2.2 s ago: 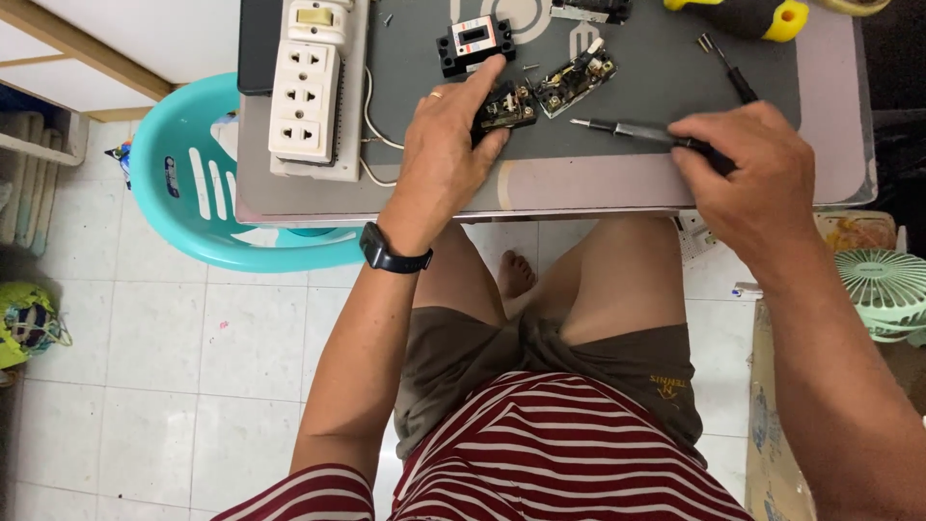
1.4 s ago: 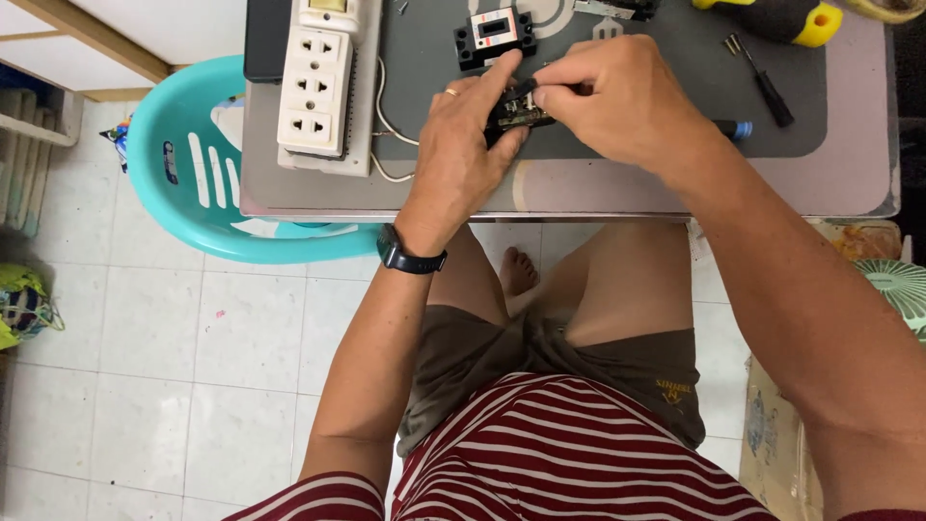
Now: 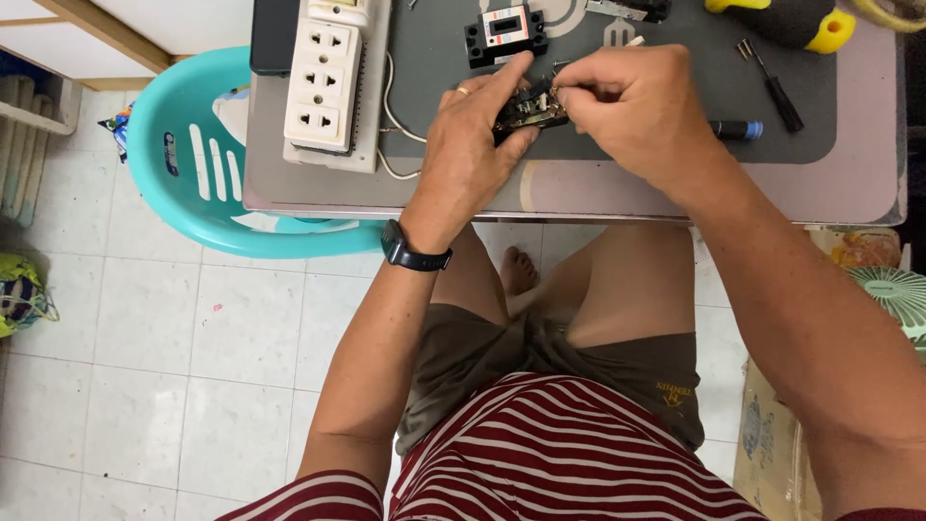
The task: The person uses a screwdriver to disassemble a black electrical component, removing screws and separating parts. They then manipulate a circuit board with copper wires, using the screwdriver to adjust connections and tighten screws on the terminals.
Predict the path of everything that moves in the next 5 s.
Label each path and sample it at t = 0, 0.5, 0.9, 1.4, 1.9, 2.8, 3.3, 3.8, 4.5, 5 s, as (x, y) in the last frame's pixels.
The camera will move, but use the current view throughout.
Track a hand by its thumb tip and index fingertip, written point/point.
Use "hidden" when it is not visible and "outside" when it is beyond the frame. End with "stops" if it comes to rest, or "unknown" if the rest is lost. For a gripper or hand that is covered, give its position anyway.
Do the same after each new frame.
small metal strip with copper wire: (550, 100) (553, 99) (566, 91) (586, 103) (565, 110) (539, 102) (538, 118) (549, 131) (541, 124) (550, 136)
left hand: (531, 134)/(525, 55) (526, 119)/(533, 81) (521, 123)/(531, 71) (533, 109)/(539, 64) (562, 125)/(571, 129) (537, 89)/(544, 84) (539, 106)/(541, 121) (544, 131)/(547, 114) (530, 120)/(533, 109) (547, 145)/(551, 128)
right hand: (574, 89)/(556, 100) (574, 98)/(563, 105) (586, 93)/(574, 101) (613, 99)/(595, 112) (590, 118)/(568, 111) (558, 102)/(548, 109) (572, 130)/(569, 104) (570, 126)/(560, 121) (564, 142)/(562, 119) (566, 136)/(554, 130)

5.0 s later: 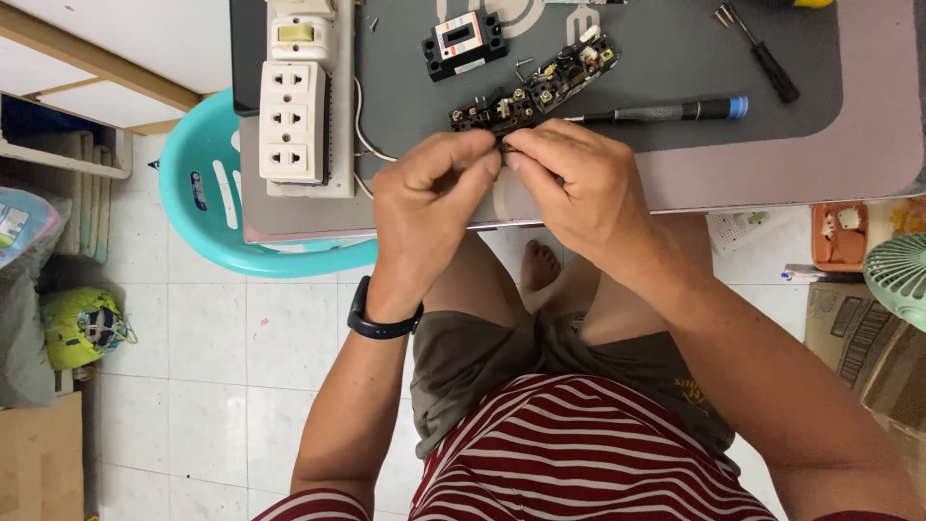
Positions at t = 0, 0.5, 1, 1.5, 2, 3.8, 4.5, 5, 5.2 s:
precision screwdriver with blue cap: (655, 113) (655, 113) (655, 113) (655, 113) (655, 113) (745, 222) (598, 158) (606, 171) (612, 179)
small metal strip with copper wire: (502, 148) (501, 165) (472, 133) (444, 127) (421, 108) (440, 95) (457, 106) stops
left hand: (493, 160)/(493, 143) (500, 174)/(495, 152) (453, 129)/(463, 131) (426, 126)/(435, 131) (402, 115)/(414, 123) (418, 101)/(431, 111) (435, 115)/(445, 126) stops
right hand: (516, 146)/(501, 142) (519, 171)/(501, 174) (532, 136)/(522, 124) (512, 143)/(505, 127) (553, 136)/(533, 134) (766, 234)/(773, 247) (600, 193)/(652, 189) (633, 215)/(623, 182) (633, 206)/(645, 203)

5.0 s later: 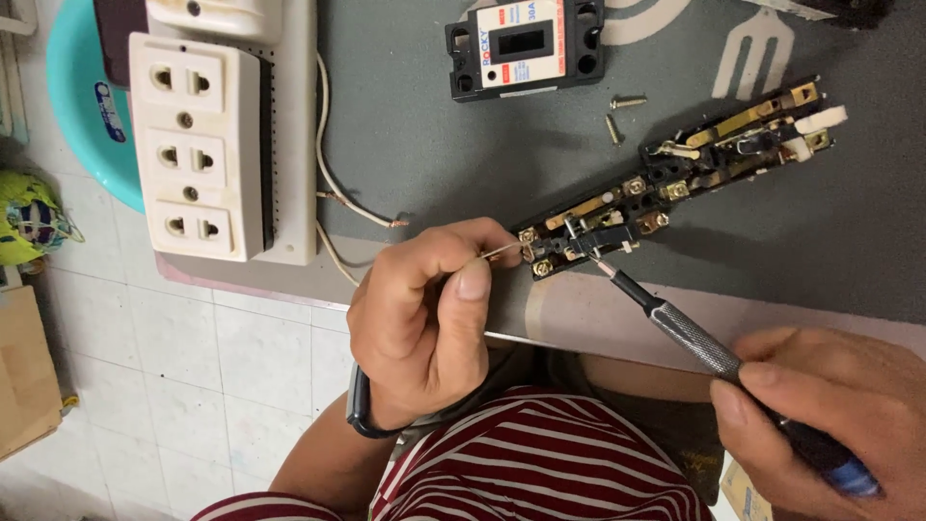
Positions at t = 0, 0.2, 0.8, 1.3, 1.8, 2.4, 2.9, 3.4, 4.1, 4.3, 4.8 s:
precision screwdriver with blue cap: (719, 362) (722, 371) (694, 353) (751, 372) (734, 360) (716, 348) (740, 353) (753, 375) (756, 387) (751, 381) (782, 391)
small metal strip with copper wire: (505, 250) (503, 249) (499, 254) (501, 250) (500, 251) (501, 243) (501, 253) (514, 285) (525, 288) stops
left hand: (466, 269)/(472, 271) (467, 268)/(472, 266) (463, 273)/(475, 273) (462, 274)/(474, 269) (463, 275)/(470, 271) (465, 267)/(470, 261) (465, 279)/(471, 275) (475, 303)/(487, 295) (490, 299)/(492, 310) stops
right hand: (728, 400)/(733, 362) (734, 396)/(751, 391) (686, 386)/(748, 406) (742, 398)/(806, 436) (721, 382)/(802, 421) (716, 375)/(741, 387) (716, 362)/(778, 438) (760, 366)/(754, 397) (770, 351)/(740, 378) (770, 340)/(737, 362) (779, 339)/(740, 370)

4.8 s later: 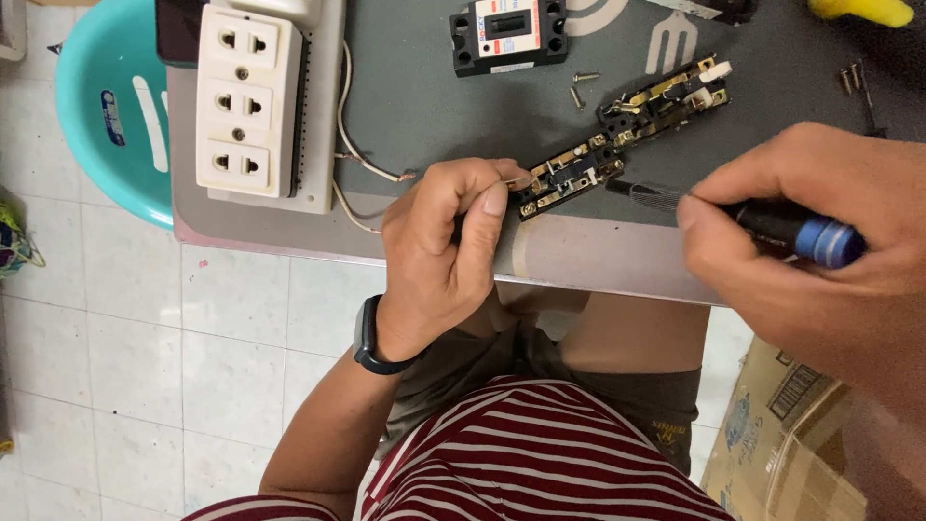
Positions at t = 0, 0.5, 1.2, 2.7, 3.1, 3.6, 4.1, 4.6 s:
precision screwdriver with blue cap: (700, 208) (684, 207) (694, 207) (710, 221) (706, 222) (853, 285) (677, 405) (684, 378)
small metal strip with copper wire: (518, 181) (517, 180) (516, 181) (512, 182) (513, 182) (517, 217) (601, 385) (615, 337)
left hand: (493, 189)/(492, 202) (493, 188)/(493, 204) (491, 190)/(491, 203) (485, 189)/(486, 209) (484, 189)/(484, 209) (498, 226)/(506, 246) (582, 381)/(587, 402) (613, 360)/(610, 312)
right hand: (700, 198)/(677, 223) (691, 191)/(677, 219) (702, 193)/(690, 212) (720, 208)/(716, 222) (712, 212)/(706, 225) (865, 267)/(873, 276) (607, 385)/(604, 403) (626, 329)/(632, 355)

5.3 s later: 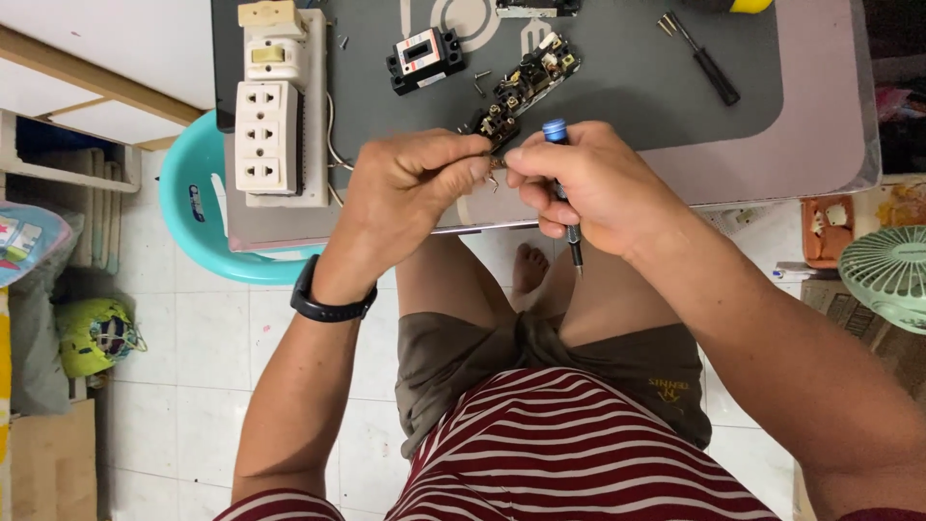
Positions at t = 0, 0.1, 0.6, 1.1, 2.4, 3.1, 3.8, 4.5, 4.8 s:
precision screwdriver with blue cap: (566, 203) (565, 201) (626, 134) (588, 102) (586, 101) (599, 101) (612, 100) (669, 116) (664, 121)
small metal strip with copper wire: (495, 162) (494, 162) (483, 154) (494, 141) (500, 149) (499, 144) (516, 146) (550, 138) (553, 138)
left hand: (486, 164)/(494, 144) (486, 164)/(489, 147) (479, 154)/(485, 142) (491, 151)/(490, 140) (492, 147)/(494, 137) (490, 142)/(493, 141) (510, 157)/(508, 142) (539, 141)/(539, 127) (539, 139)/(543, 128)
right hand: (508, 164)/(513, 184) (510, 163)/(511, 181) (599, 67)/(583, 88) (600, 59)/(609, 46) (578, 79)/(573, 83) (569, 78)/(569, 80) (636, 55)/(640, 58) (710, 113)/(739, 63) (701, 120)/(728, 75)

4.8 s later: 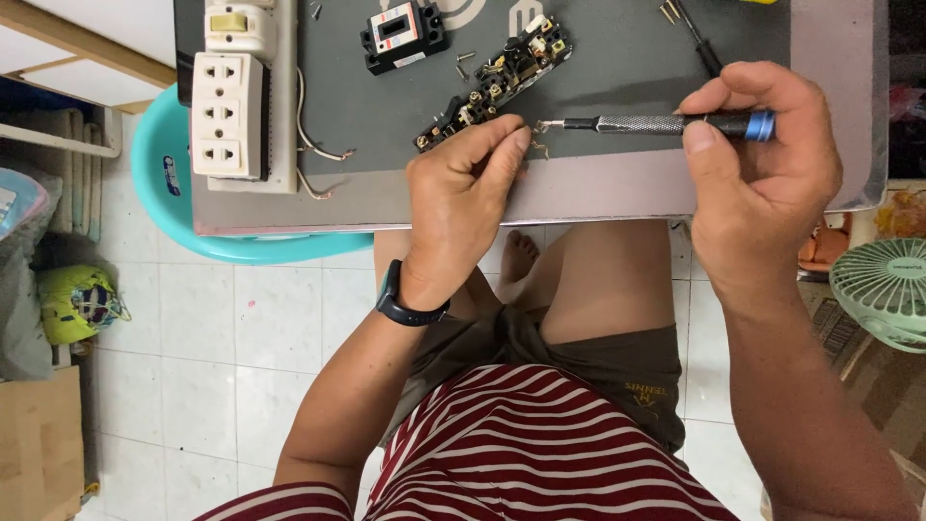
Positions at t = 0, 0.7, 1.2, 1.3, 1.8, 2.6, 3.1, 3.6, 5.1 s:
precision screwdriver with blue cap: (658, 124) (665, 130) (648, 143) (646, 144) (652, 140) (647, 146) (638, 148) (640, 147) (653, 150)
small metal strip with copper wire: (537, 136) (532, 142) (511, 175) (511, 177) (517, 171) (528, 170) (517, 170) (517, 170) (525, 170)
left hand: (521, 137)/(527, 124) (522, 142)/(526, 133) (499, 179)/(503, 176) (500, 181)/(503, 177) (508, 177)/(511, 164) (519, 171)/(522, 160) (509, 172)/(515, 159) (510, 168)/(514, 160) (515, 169)/(522, 160)
right hand: (699, 127)/(732, 78) (708, 126)/(743, 81) (686, 129)/(704, 100) (682, 129)/(704, 98) (697, 131)/(728, 89) (685, 137)/(715, 100) (676, 135)/(704, 98) (680, 141)/(709, 104) (691, 139)/(714, 105)

